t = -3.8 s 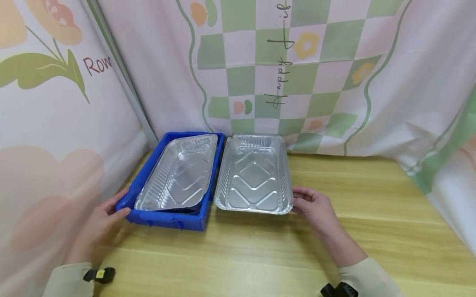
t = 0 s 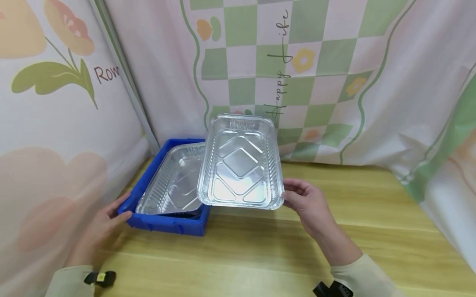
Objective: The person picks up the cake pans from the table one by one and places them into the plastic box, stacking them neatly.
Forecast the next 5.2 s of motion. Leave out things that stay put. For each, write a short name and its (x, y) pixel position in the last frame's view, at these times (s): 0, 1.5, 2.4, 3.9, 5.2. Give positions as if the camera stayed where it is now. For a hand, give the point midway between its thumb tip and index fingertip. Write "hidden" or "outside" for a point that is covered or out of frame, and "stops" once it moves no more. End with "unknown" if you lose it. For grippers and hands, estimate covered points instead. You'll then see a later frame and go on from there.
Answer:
rectangular aluminum foil cake pan: (241, 162) (240, 162) (221, 164) (198, 168) (204, 176)
left hand: (141, 202) (166, 199) stops
right hand: (290, 188) (290, 190) (271, 189) (239, 187) (243, 196)

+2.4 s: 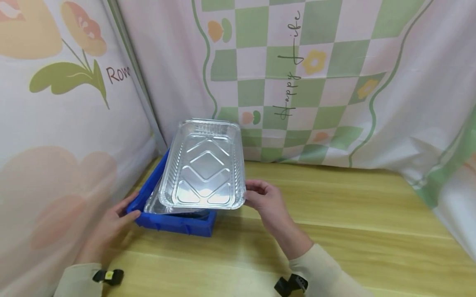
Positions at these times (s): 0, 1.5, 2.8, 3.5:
rectangular aluminum foil cake pan: (205, 165) (182, 169) (188, 177) (188, 178)
right hand: (252, 190) (221, 188) (225, 197) unknown

